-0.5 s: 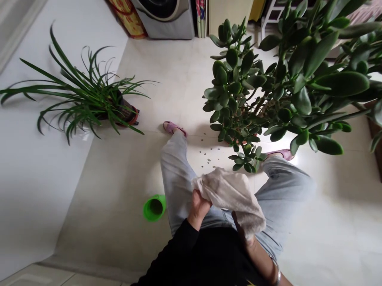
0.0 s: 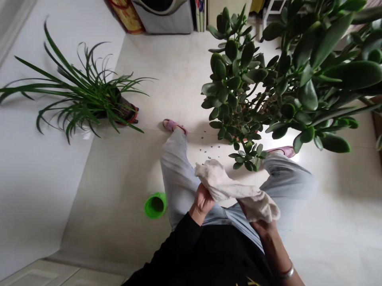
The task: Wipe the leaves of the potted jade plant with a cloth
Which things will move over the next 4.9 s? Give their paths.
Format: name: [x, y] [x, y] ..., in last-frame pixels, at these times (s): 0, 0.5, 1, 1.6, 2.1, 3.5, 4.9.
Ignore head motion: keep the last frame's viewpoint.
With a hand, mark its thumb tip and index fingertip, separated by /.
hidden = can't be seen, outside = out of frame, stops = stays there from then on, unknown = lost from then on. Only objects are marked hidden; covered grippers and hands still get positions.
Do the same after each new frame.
white cloth: [236, 191] [253, 176] [253, 170] [254, 170] [254, 171] [253, 168] [247, 174]
left hand: [212, 175]/[220, 167] [238, 164]/[233, 163] [246, 162]/[240, 161] [248, 162]/[241, 164] [244, 158]/[237, 168] [243, 157]/[237, 167] [233, 167]/[233, 176]

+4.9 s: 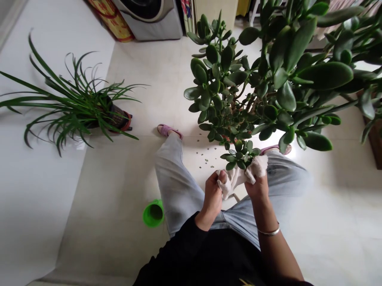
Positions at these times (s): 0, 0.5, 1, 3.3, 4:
white cloth: [240, 176] [246, 175] [245, 173] [234, 177] [257, 158]
left hand: [225, 170]/[227, 180] [241, 174]/[241, 173] [238, 158]/[239, 170] [218, 175]/[217, 175] [224, 160]/[223, 157]

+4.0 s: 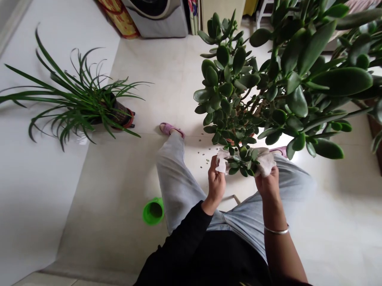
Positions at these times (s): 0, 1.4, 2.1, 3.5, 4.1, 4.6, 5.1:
white cloth: [260, 161] [260, 161] [263, 164] [264, 162] [259, 168] [256, 158] [264, 154]
left hand: [227, 163]/[226, 159] [234, 163]/[229, 161] [229, 160]/[226, 161] [227, 157]/[225, 160] [217, 162]/[215, 161] [211, 157]/[204, 153] [223, 159]/[224, 158]

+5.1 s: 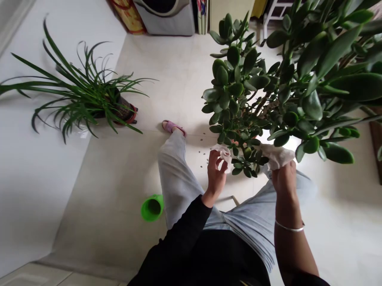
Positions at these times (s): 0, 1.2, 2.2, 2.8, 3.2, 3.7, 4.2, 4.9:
white cloth: [270, 156] [259, 160] [259, 152] [255, 152] [256, 152] [254, 151] [250, 150] [263, 159]
left hand: [229, 159]/[229, 158] [241, 162]/[239, 166] [247, 160]/[244, 157] [246, 160]/[245, 155] [246, 151]/[243, 155] [247, 157]/[243, 155] [250, 156]/[244, 156] [241, 154]/[235, 158]
right hand: [275, 152]/[266, 149] [253, 159]/[257, 158] [255, 154]/[258, 152] [251, 155]/[253, 152] [252, 155]/[254, 154] [250, 155]/[252, 151] [248, 152]/[252, 153] [270, 150]/[271, 148]

